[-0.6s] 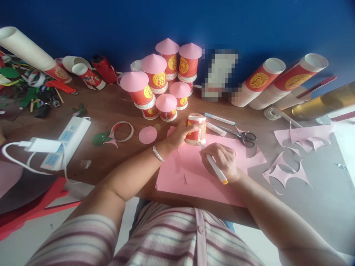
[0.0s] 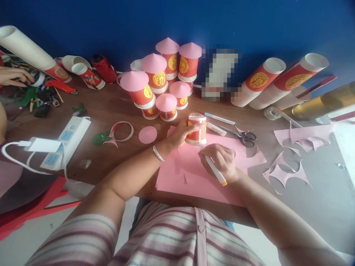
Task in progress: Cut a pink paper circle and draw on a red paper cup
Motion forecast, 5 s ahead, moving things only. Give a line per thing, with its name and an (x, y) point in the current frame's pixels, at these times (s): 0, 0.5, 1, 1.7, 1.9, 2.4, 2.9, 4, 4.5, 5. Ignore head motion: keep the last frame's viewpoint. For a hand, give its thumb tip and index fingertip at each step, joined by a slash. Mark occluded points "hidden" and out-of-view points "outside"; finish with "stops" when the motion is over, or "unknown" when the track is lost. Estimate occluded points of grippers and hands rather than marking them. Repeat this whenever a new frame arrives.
white marker with orange end: (214, 168) (214, 167) (215, 166) (219, 149) (219, 148) (212, 151) (221, 147) (223, 142) (217, 165) (213, 169)
left hand: (204, 124)/(205, 121) (204, 124)/(204, 122) (203, 124)/(204, 121) (197, 117)/(204, 119) (196, 118)/(205, 117) (200, 120)/(207, 115) (200, 123)/(208, 119) (203, 126)/(201, 125) (206, 128)/(202, 125) unknown
right hand: (202, 152)/(202, 155) (203, 152)/(202, 155) (206, 151)/(204, 155) (210, 143)/(210, 138) (211, 143)/(210, 137) (211, 146)/(202, 144) (212, 138)/(213, 138) (213, 136)/(210, 130) (205, 152)/(207, 154) (202, 156)/(201, 161)

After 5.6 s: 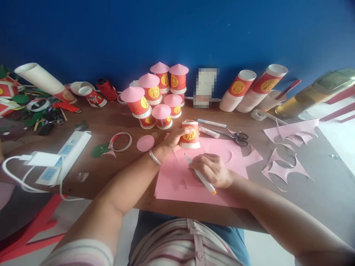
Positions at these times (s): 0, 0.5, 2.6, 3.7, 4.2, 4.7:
red paper cup with gold emblem: (190, 134) (189, 133) hidden (195, 137) stops
white marker with orange end: (202, 177) (205, 158) (217, 156) (216, 172) stops
right hand: (191, 167)/(190, 168) (201, 156)/(193, 154) (206, 148)/(206, 146) (203, 161)/(201, 161) stops

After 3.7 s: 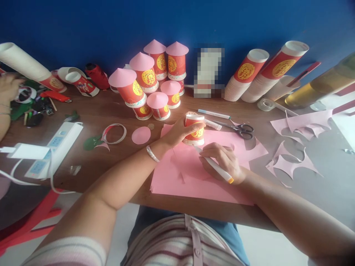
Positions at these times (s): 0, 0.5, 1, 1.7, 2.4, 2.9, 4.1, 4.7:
red paper cup with gold emblem: (194, 129) (196, 129) (197, 129) (193, 127) (192, 127) (191, 127) (195, 138) (195, 138)
white marker with orange end: (217, 167) (216, 166) (215, 166) (216, 167) (219, 166) (222, 162) (229, 122) (231, 111)
left hand: (204, 124)/(202, 125) (205, 124)/(201, 122) (206, 125)/(200, 122) (203, 121)/(200, 121) (198, 121)/(198, 119) (198, 121)/(199, 120) (203, 120)/(202, 116) (195, 120)/(195, 121)
right hand: (202, 155)/(200, 155) (201, 154)/(199, 155) (201, 155)/(198, 156) (205, 156)/(198, 154) (206, 153)/(202, 155) (209, 149)/(205, 151) (228, 118)/(223, 118) (235, 115)/(228, 113)

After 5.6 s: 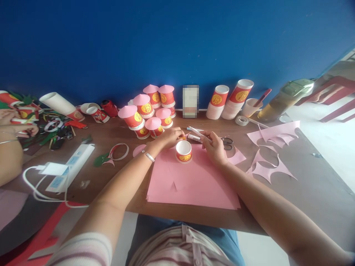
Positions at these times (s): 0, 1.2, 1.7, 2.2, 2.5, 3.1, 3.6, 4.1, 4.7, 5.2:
white marker with orange end: (199, 134) (197, 138) (194, 138) stops
white marker with teal end: (194, 129) (194, 129) (194, 129) (194, 129) (201, 131) (206, 133) (206, 139) (202, 142) (205, 141) (205, 155)
left hand: (183, 138)/(183, 139) (182, 132)/(184, 132) (184, 135)/(184, 136) (185, 128)/(188, 129) (191, 128)/(193, 130) (193, 130)/(195, 130) (184, 135)/(186, 133) (179, 136)/(184, 135) (188, 148)/(190, 140) (183, 142)/(187, 140)
right hand: (201, 137)/(200, 134) (199, 139)/(195, 137) (197, 141)/(192, 139) (200, 143)/(194, 140) (200, 142)/(195, 140) (202, 135)/(201, 131) (203, 136)/(198, 136) (197, 141)/(193, 138) (199, 140)/(195, 136) (197, 151)/(196, 150)

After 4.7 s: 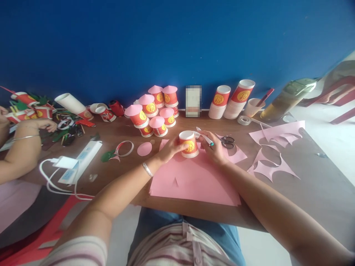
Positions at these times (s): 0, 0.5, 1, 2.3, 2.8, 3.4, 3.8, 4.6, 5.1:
white marker with teal end: (206, 138) (205, 150) (192, 164) (193, 164) (194, 167) (196, 166) (197, 165) (196, 164) (195, 162)
left hand: (190, 145)/(192, 138) (185, 139)/(189, 138) (185, 138)/(185, 135) (186, 137)/(185, 136) (187, 139)/(184, 137) stops
right hand: (200, 137)/(197, 134) (198, 147)/(197, 147) (188, 167)/(182, 160) (189, 161)/(184, 160) (189, 163)/(183, 160) (191, 158)/(186, 160) (191, 159)/(187, 160) (192, 157)/(190, 158) (192, 157)/(189, 156)

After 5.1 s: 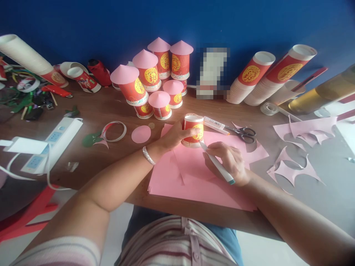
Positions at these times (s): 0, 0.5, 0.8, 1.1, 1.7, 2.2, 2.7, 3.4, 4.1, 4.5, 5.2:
white marker with teal end: (219, 165) (218, 164) (218, 164) (218, 165) (217, 165) (217, 165) (220, 170) (213, 170) (215, 169) (215, 169) (213, 172)
right hand: (208, 153)/(207, 154) (208, 153)/(206, 153) (207, 153)/(206, 154) (207, 153)/(206, 155) (207, 153)/(206, 156) (206, 153)/(205, 155) (205, 155)/(202, 155) (204, 159)/(202, 160) (205, 156)/(203, 158) (205, 157)/(202, 159) (204, 160)/(201, 163)

